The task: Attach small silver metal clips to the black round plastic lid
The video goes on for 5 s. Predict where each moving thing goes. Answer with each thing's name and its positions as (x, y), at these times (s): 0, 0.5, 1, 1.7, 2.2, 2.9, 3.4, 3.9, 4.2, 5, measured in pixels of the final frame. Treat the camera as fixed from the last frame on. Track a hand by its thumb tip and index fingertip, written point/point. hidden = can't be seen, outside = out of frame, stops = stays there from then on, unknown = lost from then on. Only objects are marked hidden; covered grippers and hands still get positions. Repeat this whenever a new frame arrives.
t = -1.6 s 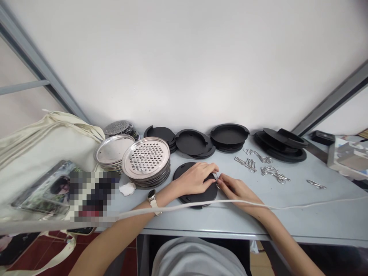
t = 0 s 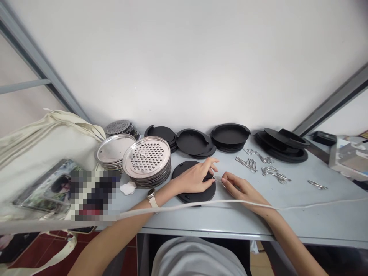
small silver metal clip: (217, 177) (220, 175) (218, 180) (217, 179) (219, 186) (219, 180) (219, 175) (218, 177) stops
left hand: (213, 181)/(220, 163) (215, 185)/(218, 168) (217, 185)/(223, 177) (218, 186)/(224, 180) (216, 185)/(223, 181) (217, 185)/(224, 179) (217, 185)/(225, 175) (216, 185)/(225, 176) (216, 185)/(224, 176) (216, 184)/(222, 179)
right hand: (223, 179)/(229, 189) (224, 177)/(227, 185) (219, 184)/(227, 194) (220, 183)/(219, 189) (219, 182)/(224, 195) (220, 180)/(225, 189) (219, 179)/(223, 186) (217, 182)/(222, 188) (217, 181)/(223, 189) (218, 182)/(215, 186)

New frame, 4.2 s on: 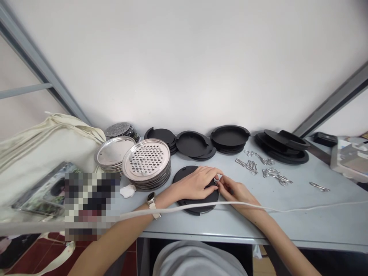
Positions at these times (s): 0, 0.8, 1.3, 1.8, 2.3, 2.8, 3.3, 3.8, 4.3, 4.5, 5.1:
right hand: (218, 183)/(223, 191) (218, 184)/(216, 188) (218, 184)/(217, 191) (218, 184)/(216, 189) (218, 185)/(216, 189) (218, 185)/(217, 191) (218, 185)/(216, 190) (219, 185)/(218, 193) stops

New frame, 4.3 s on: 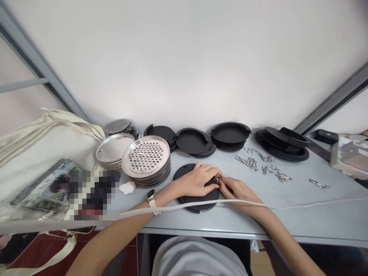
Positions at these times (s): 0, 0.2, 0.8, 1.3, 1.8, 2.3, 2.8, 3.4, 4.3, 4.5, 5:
right hand: (219, 182)/(219, 191) (218, 182)/(219, 190) (219, 183)/(218, 190) (219, 183)/(220, 192) (220, 183)/(220, 192) (220, 183)/(220, 191) (220, 182)/(220, 191) (220, 183)/(224, 194) stops

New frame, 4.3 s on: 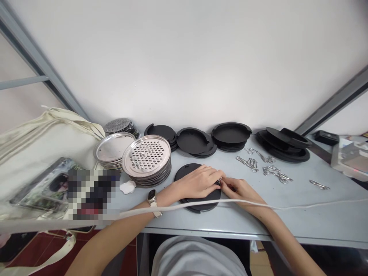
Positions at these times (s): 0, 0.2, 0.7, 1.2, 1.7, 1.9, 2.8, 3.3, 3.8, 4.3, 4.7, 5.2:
left hand: (220, 187)/(222, 183) (219, 187)/(223, 183) (220, 187)/(224, 181) (220, 187)/(224, 183) (220, 187)/(225, 183) (220, 187)/(225, 183) (219, 188)/(225, 183) (216, 182)/(224, 179) (214, 182)/(219, 173) (216, 187)/(221, 183) (216, 187)/(224, 180) (216, 187)/(225, 178)

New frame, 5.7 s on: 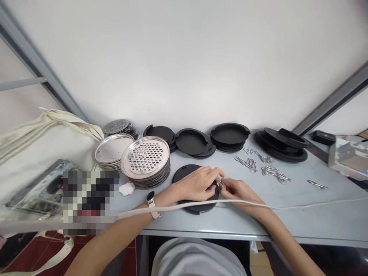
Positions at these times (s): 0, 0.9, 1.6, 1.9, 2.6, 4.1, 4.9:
right hand: (221, 188)/(229, 196) (220, 185)/(222, 193) (220, 185)/(229, 196) (220, 186)/(230, 196) (221, 187)/(226, 194) (218, 181)/(217, 188) (217, 181)/(216, 189)

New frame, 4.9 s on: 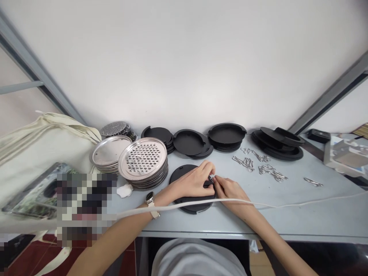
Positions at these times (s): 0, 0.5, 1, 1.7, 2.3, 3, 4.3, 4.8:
left hand: (211, 188)/(215, 177) (208, 181)/(214, 173) (207, 182)/(207, 179) (207, 184)/(206, 182) (209, 184)/(207, 181) (211, 183)/(209, 179) (211, 184)/(208, 178) (211, 183)/(219, 177)
right hand: (215, 181)/(214, 189) (216, 183)/(220, 193) (217, 180)/(224, 189) (214, 179)/(218, 188) (214, 180)/(216, 188) (216, 178)/(216, 186) (216, 180)/(218, 189) (216, 180)/(215, 186)

